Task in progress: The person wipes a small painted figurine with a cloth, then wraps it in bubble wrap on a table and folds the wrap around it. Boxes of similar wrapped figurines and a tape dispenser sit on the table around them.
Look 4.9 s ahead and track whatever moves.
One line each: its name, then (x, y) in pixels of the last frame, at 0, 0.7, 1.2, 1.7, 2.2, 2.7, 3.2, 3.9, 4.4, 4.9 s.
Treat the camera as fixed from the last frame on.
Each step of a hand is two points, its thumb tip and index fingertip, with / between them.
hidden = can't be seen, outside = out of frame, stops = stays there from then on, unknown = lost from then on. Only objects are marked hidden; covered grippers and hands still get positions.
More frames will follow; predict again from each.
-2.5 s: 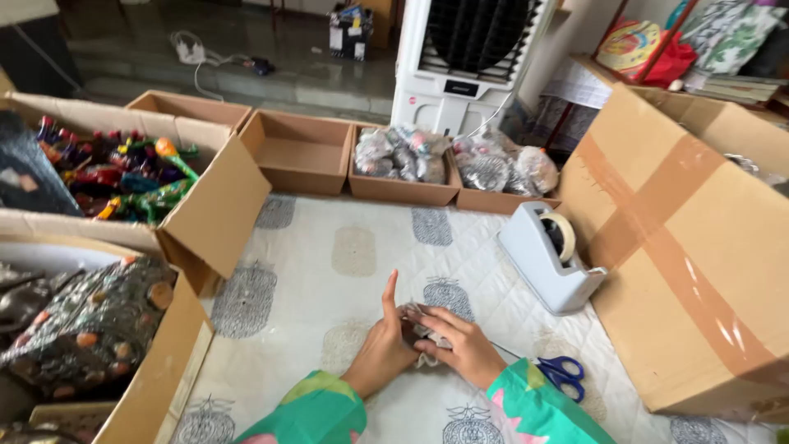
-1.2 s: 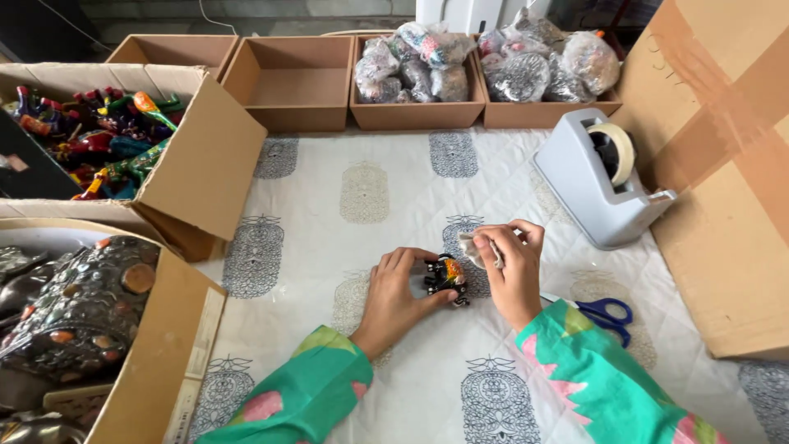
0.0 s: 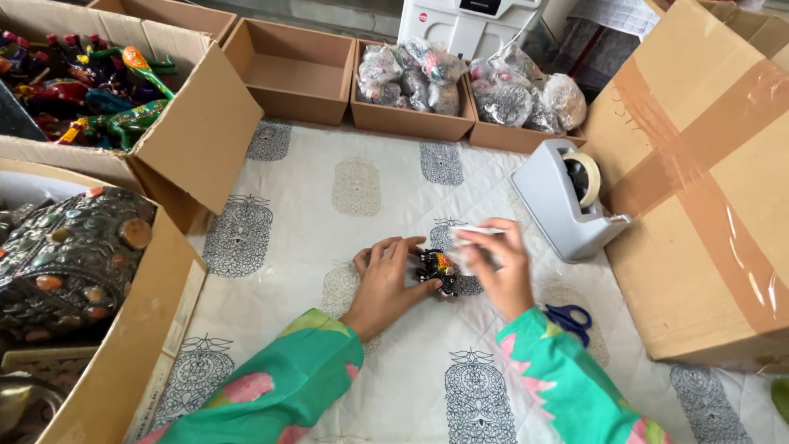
small white wiping cloth: (466, 247) (451, 275) (453, 260) (455, 259) (460, 264) (478, 267) (443, 258) (456, 253) (463, 265) (472, 265)
left hand: (439, 288)/(420, 239) (441, 299)/(428, 249) (441, 293)/(425, 247) (437, 286)/(427, 248) (438, 272)/(415, 270) (444, 289)/(427, 247) (444, 281)/(426, 249) (433, 285)/(426, 261) (429, 266)/(417, 275) (441, 301)/(440, 248)
right hand: (469, 250)/(465, 231) (466, 274)/(450, 269) (461, 274)/(457, 264) (466, 273)/(449, 257) (448, 288)/(442, 253) (448, 275)/(478, 273) (452, 269)/(443, 251) (461, 259)/(447, 244) (438, 283)/(437, 246) (436, 285)/(462, 270)

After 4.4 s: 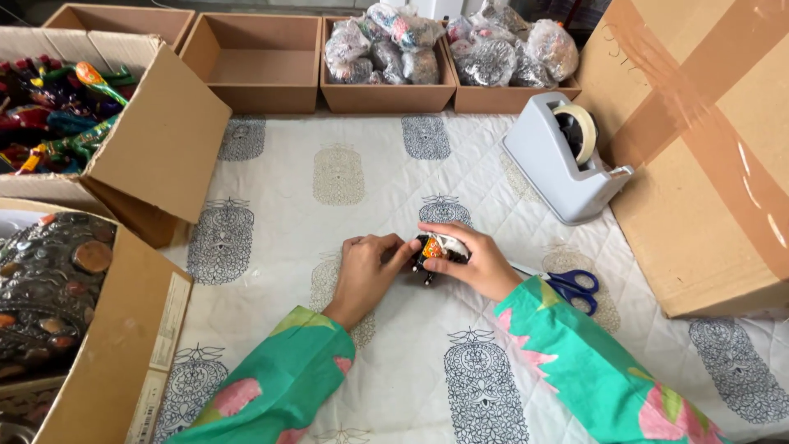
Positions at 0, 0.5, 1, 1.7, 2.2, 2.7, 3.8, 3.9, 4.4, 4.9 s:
small white wiping cloth: (450, 244) (462, 243) (434, 242) (460, 226) (440, 239) (450, 244) (436, 248) (451, 242) (457, 252) (458, 244)
left hand: (416, 249)/(406, 259) (431, 284)/(425, 229) (425, 276)/(411, 231) (427, 278)/(416, 224) (426, 275)/(413, 233) (422, 243)/(392, 217) (426, 277)/(408, 248) stops
right hand: (425, 267)/(421, 227) (427, 268)/(453, 249) (434, 247)/(419, 231) (457, 231)/(455, 215) (443, 247)/(432, 236) (445, 258)/(431, 233) (451, 255)/(425, 250) (465, 248)/(441, 243) (466, 259)/(449, 246) (461, 247)/(450, 240)

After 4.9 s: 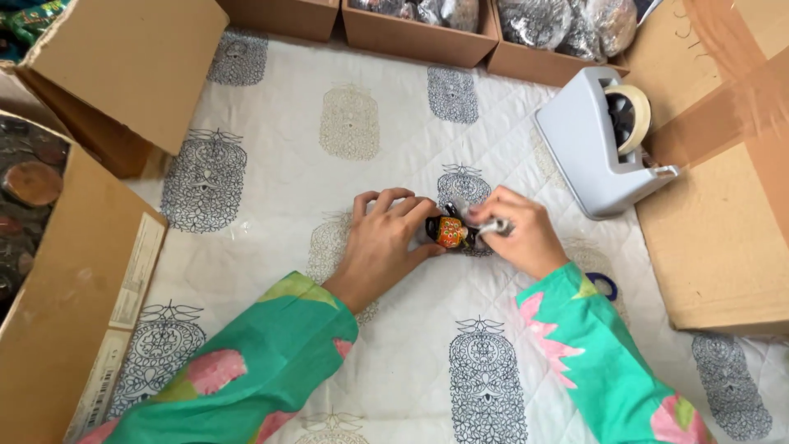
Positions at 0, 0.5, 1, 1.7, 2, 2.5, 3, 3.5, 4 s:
small black and orange elephant figurine: (451, 232) (454, 232) (454, 230) (459, 223) (444, 227) (452, 227) (454, 226) (447, 234) (470, 263)
small white wiping cloth: (483, 223) (489, 223) (485, 226) (483, 220) (469, 237) (487, 203) (487, 196) (462, 233) (473, 219)
left hand: (439, 254)/(435, 217) (441, 255)/(437, 215) (445, 251)/(439, 213) (452, 252)/(429, 222) (450, 247)/(424, 226) (446, 242)/(422, 223) (445, 241)/(419, 224) (452, 248)/(424, 229) (460, 295)/(469, 244)
right hand: (486, 227)/(476, 217) (490, 233)/(486, 225) (492, 233)/(486, 222) (490, 222)/(483, 210) (473, 249)/(457, 220) (499, 214)/(493, 186) (497, 211)/(486, 200) (466, 244)/(451, 219) (469, 232)/(461, 210)

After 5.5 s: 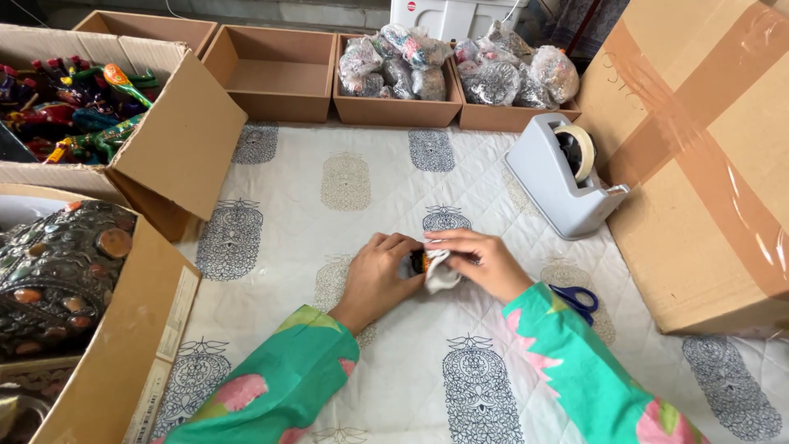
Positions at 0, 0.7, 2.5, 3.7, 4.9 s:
small black and orange elephant figurine: (423, 261) (435, 261) (436, 254) (440, 261) (443, 273)
small white wiping cloth: (440, 270) (462, 242) (462, 240) (466, 231) (454, 247)
left hand: (423, 276)/(419, 249) (436, 283)/(414, 239) (590, 436)/(579, 405) (442, 285)/(425, 226) (429, 260)/(426, 259)
right hand: (451, 261)/(430, 246) (475, 250)/(459, 241) (465, 246)/(454, 237) (476, 240)/(458, 227) (437, 264)/(441, 246)

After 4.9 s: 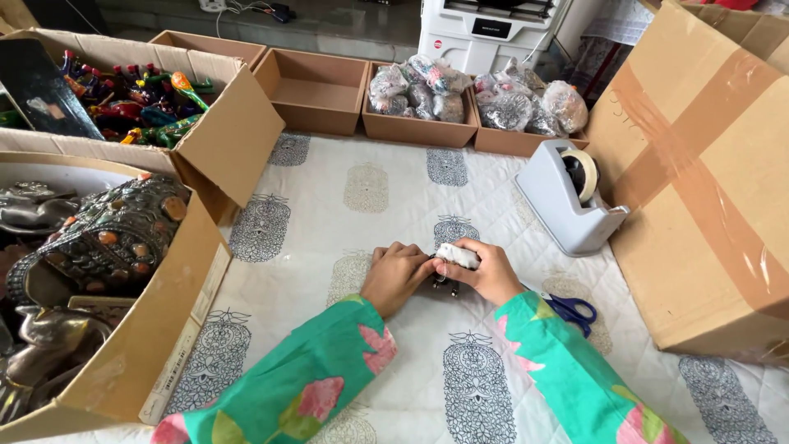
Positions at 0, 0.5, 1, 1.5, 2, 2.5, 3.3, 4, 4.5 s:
small white wiping cloth: (456, 255) (472, 245) (470, 260) (472, 257) (461, 269) (467, 259) (442, 274) (470, 251) (478, 248)
left hand: (433, 265)/(431, 266) (444, 286)/(439, 248) (440, 291)/(424, 254) (437, 284)/(428, 259) (438, 271)/(430, 263) (450, 311)/(437, 265) (443, 298)/(433, 234) (457, 297)/(441, 252) (448, 274)/(435, 261)
right hand: (440, 269)/(445, 255) (478, 230)/(475, 236) (479, 262)/(465, 257) (481, 257)/(467, 249) (445, 286)/(447, 262) (450, 262)/(480, 258) (437, 288)/(440, 271) (456, 253)/(466, 235) (477, 237)/(466, 245)

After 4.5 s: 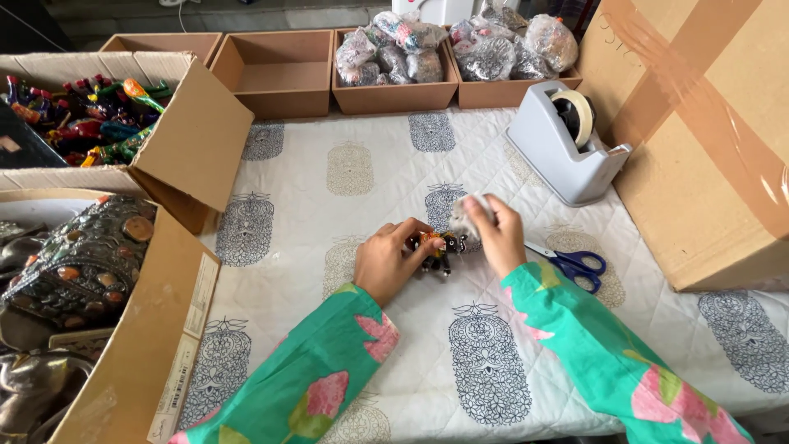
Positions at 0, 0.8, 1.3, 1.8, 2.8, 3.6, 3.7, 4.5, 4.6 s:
small black and orange elephant figurine: (438, 248) (420, 246) (444, 238) (430, 245) (458, 254) (445, 261) (452, 257) (450, 245) (457, 258)
small white wiping cloth: (471, 213) (440, 245) (465, 218) (441, 231) (462, 226) (442, 243) (448, 234) (471, 215) (468, 222)
left hand: (441, 244)/(427, 232) (440, 261)/(427, 213) (449, 267)/(431, 220) (426, 248)/(424, 241) (443, 254)/(438, 224) (444, 271)/(421, 229) (446, 270)/(426, 231) (422, 233)/(426, 231) (449, 268)/(438, 230)
right hand: (468, 202)/(459, 212) (430, 274)/(434, 235) (446, 230)/(464, 231) (439, 233)/(431, 220) (452, 222)/(452, 219) (437, 238)/(430, 223) (448, 227)/(439, 213) (456, 219)/(459, 221) (452, 224)/(456, 220)

